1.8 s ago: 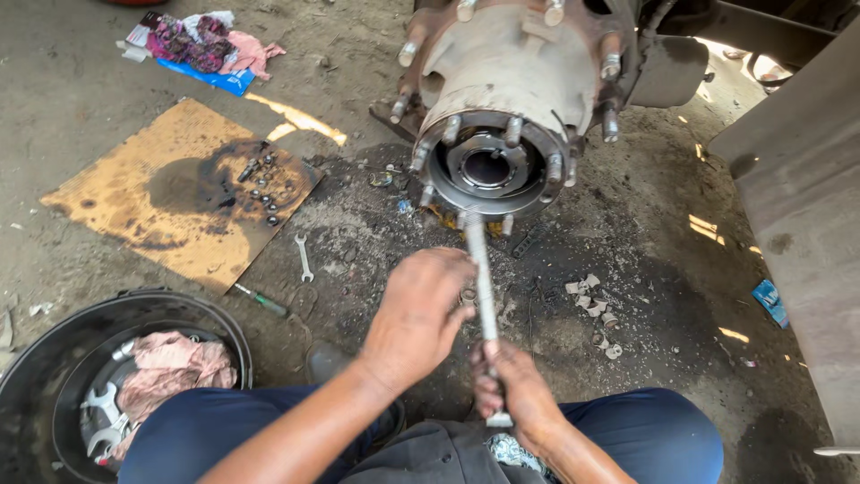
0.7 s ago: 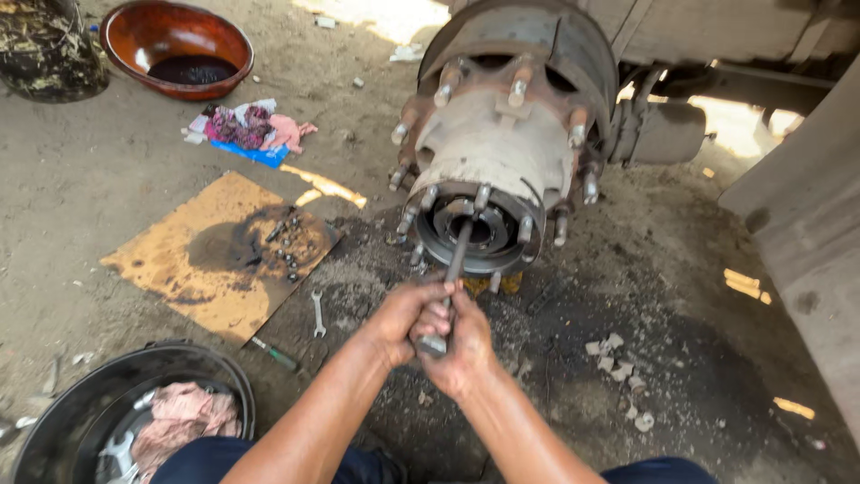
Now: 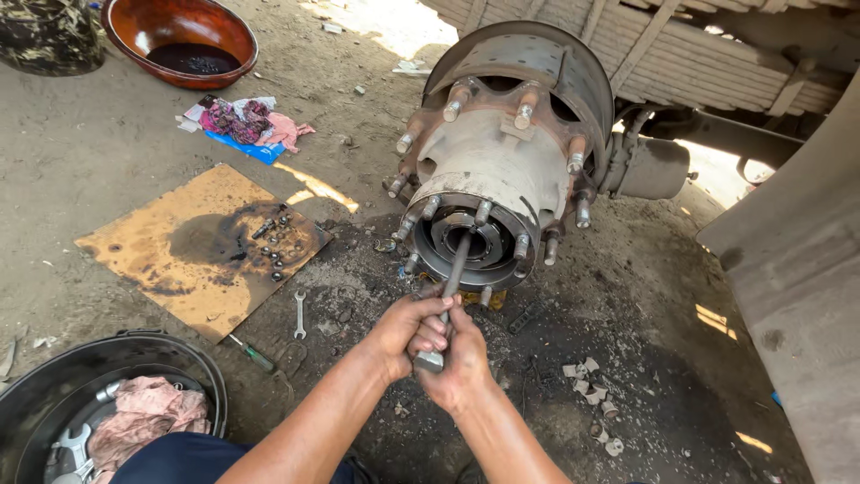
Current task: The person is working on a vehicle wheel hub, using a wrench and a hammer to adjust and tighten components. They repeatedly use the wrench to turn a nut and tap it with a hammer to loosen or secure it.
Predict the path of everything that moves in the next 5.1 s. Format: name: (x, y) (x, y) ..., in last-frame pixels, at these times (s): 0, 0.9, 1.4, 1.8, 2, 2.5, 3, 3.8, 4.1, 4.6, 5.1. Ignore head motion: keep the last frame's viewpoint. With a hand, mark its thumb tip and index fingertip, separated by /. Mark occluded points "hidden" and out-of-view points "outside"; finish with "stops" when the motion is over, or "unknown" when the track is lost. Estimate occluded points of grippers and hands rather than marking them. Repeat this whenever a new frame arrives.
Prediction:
long steel bolt rod: (449, 293) (463, 286) (465, 277) (451, 288) (455, 278) (445, 290) (451, 316) (98, 393) (122, 408) stops
silver open-end wrench: (300, 315) (300, 315) (300, 315) (300, 315) (300, 315) (300, 315) (300, 315) (300, 315) (300, 315) (307, 300) (324, 312)
left hand: (451, 297)/(461, 296) (459, 286)/(468, 272) (458, 278)/(469, 273) (440, 297)/(447, 282) (450, 280)/(468, 274) (435, 296)/(448, 283) (448, 311)/(462, 324) (107, 413)/(76, 416) (201, 341)/(182, 342) (297, 297)/(299, 304) (319, 315)/(314, 318)
right hand: (457, 298)/(434, 297) (475, 287)/(459, 288) (474, 282)/(460, 285) (461, 295)/(441, 300) (467, 278)/(450, 282) (456, 292)/(433, 297) (457, 335)/(438, 361) (423, 433)/(422, 423) (419, 426)/(422, 417) (435, 439)/(434, 438) (432, 432)/(431, 428)

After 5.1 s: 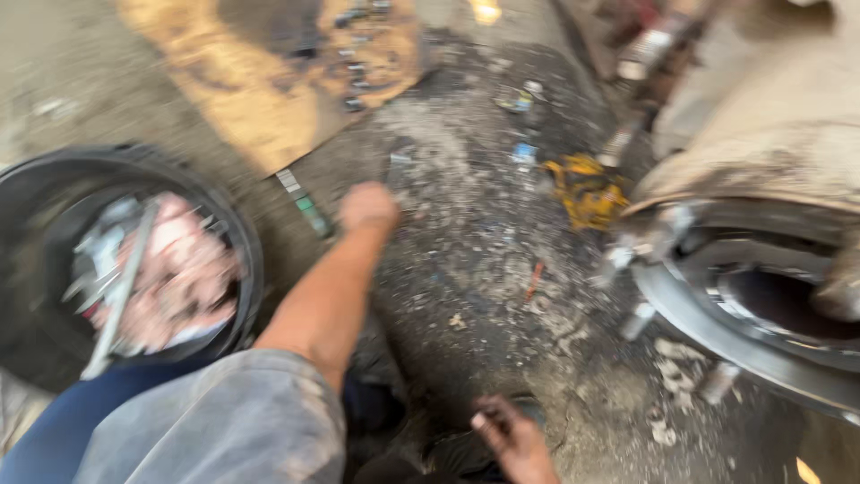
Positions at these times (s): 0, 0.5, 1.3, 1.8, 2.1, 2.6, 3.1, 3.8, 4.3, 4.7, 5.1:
silver open-end wrench: (392, 181) (526, 364) (475, 311) (490, 359) (505, 407) (513, 380) (473, 406) (671, 446) (801, 432) outside (818, 355)
stained pink rag: (175, 276) (175, 276) (311, 246) (421, 365) (237, 297) (444, 407) (433, 402) (236, 299) (179, 329) stops
left hand: (385, 203)/(378, 202) (409, 295)/(374, 285) (282, 280)/(283, 271) (412, 382)/(410, 338) (81, 286)/(17, 242) (398, 471)/(378, 395) (424, 412)/(442, 367) (215, 299)/(150, 255) (375, 367)/(348, 308) (369, 358)/(348, 307) (374, 370)/(357, 315)
right hand: (479, 419)/(478, 403) (526, 383)/(510, 382) (474, 356)/(448, 354) (445, 369)/(445, 345) outside outside/(517, 478) outside outside outside outside outside/(814, 460)

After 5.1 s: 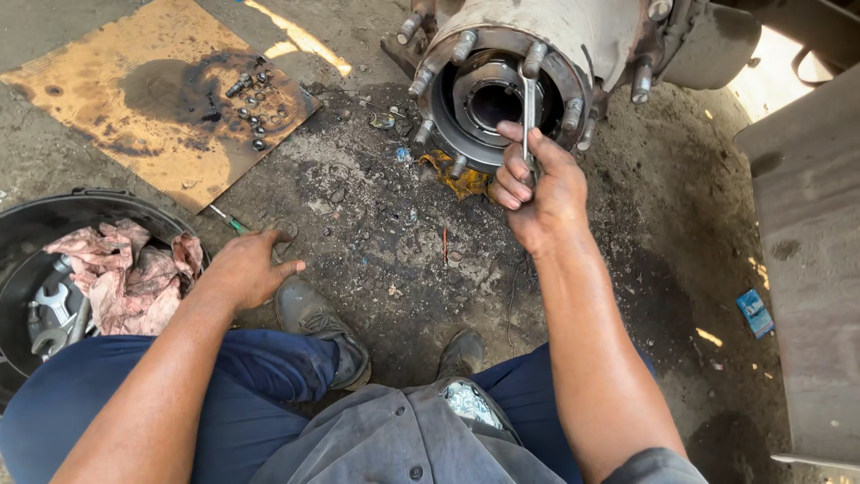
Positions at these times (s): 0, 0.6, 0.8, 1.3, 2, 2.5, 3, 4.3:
silver open-end wrench: (528, 121) (492, 106) (462, 78) (477, 106) (526, 119) (481, 81) (504, 116) (515, 112)
left hand: (302, 266)/(280, 237) (322, 261)/(304, 232) (326, 269)/(314, 240) (316, 274)/(303, 245) (322, 284)/(306, 252) (327, 280)/(310, 252) (325, 278)/(303, 254) (305, 279)/(284, 254)
right hand: (541, 133)/(507, 133) (481, 106)/(467, 110) (438, 64)/(418, 70) (454, 113)/(420, 127) (541, 131)/(525, 171) (462, 73)/(423, 80) (512, 131)/(484, 162) (541, 119)/(501, 172)

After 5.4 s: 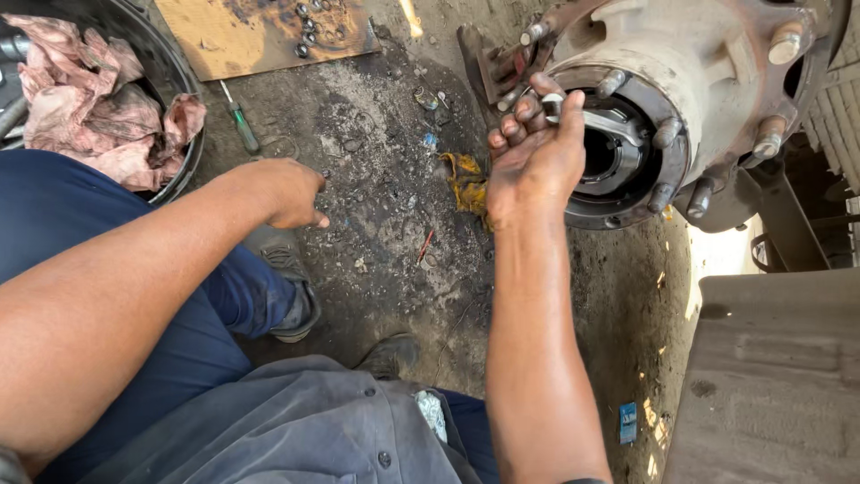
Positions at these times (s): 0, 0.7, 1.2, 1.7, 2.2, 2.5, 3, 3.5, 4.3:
silver open-end wrench: (595, 122) (623, 186) (595, 119) (597, 194) (623, 177) (585, 122) (598, 182) (624, 174) (591, 94)
left hand: (325, 224)/(312, 191) (328, 229)/(316, 195) (337, 234)/(326, 201) (323, 231)/(313, 197) (330, 239)/(318, 208) (344, 239)/(333, 205) (323, 235)/(311, 202) (335, 245)/(330, 206) (354, 256)/(344, 224)
right hand: (582, 94)/(534, 88) (636, 209)/(593, 243) (598, 107)/(555, 113) (612, 210)/(558, 248) (638, 193)/(598, 238) (605, 100)/(556, 119) (616, 194)/(560, 233) (642, 190)/(600, 241) (621, 75)/(572, 77)

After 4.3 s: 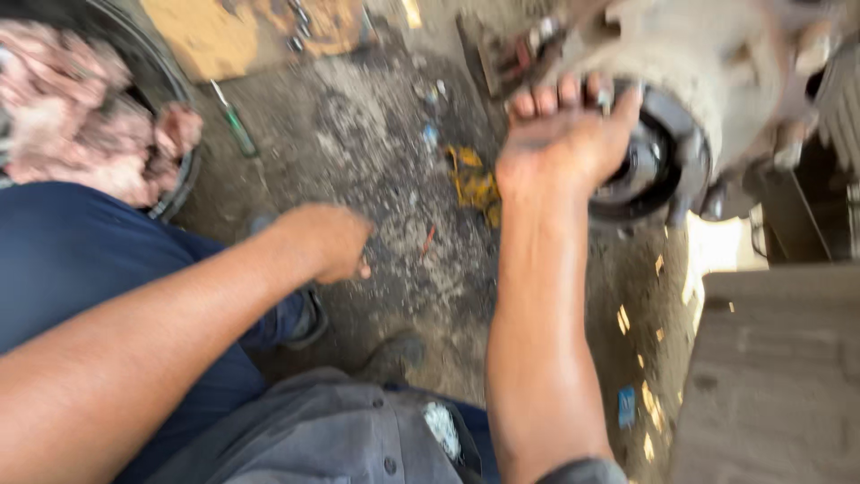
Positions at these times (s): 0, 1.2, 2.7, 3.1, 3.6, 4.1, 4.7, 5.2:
silver open-end wrench: (611, 114) (647, 185) (429, 251) (404, 257) (253, 181) (212, 174) hidden hidden
orange-handled hammer: hidden hidden outside outside outside outside outside (268, 103)
left hand: (366, 274)/(353, 239) (356, 274)/(349, 237) (54, 45)/(16, 20) outside outside outside outside outside
right hand: (643, 95)/(592, 99) (660, 199)/(617, 246) (430, 269)/(411, 284) (405, 278)/(394, 288) (276, 196)/(271, 210) (234, 188)/(239, 201) (216, 174)/(218, 163) (234, 108)/(254, 120)

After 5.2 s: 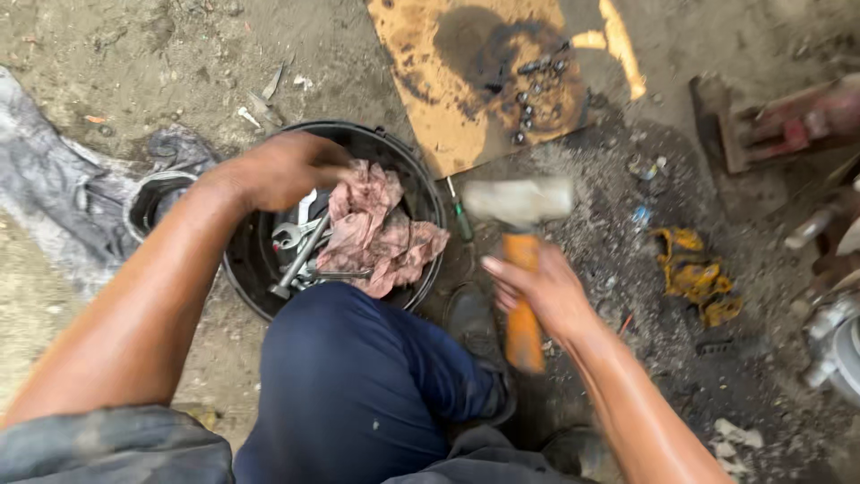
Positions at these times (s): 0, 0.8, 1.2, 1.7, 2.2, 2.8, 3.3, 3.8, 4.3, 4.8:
long steel bolt rod: (304, 254) (297, 208) (546, 270) (724, 386) (766, 389) (772, 346) (773, 338) (770, 338) (786, 354) (806, 356)
orange-handled hammer: (521, 262) (602, 398) (599, 433) (602, 460) (600, 443) (597, 440) (575, 416) (572, 383) (574, 401) (582, 414)
left hand: (362, 189)/(356, 177) (315, 181)/(313, 153) (579, 290)/(574, 270) (743, 406)/(704, 387) (769, 394)/(738, 396) (778, 351)/(728, 334) (782, 343)/(729, 342) (775, 347)/(743, 345) (799, 359)/(759, 343) (819, 362)/(763, 350)
right hand: (492, 266)/(500, 265) (580, 404)/(589, 416) (570, 418)/(583, 439) (581, 444)/(585, 462) (580, 433)/(584, 446) (576, 426)/(580, 440) (568, 392)/(568, 391) (562, 366)/(563, 372) (562, 387)/(564, 384) (565, 397)/(568, 394)

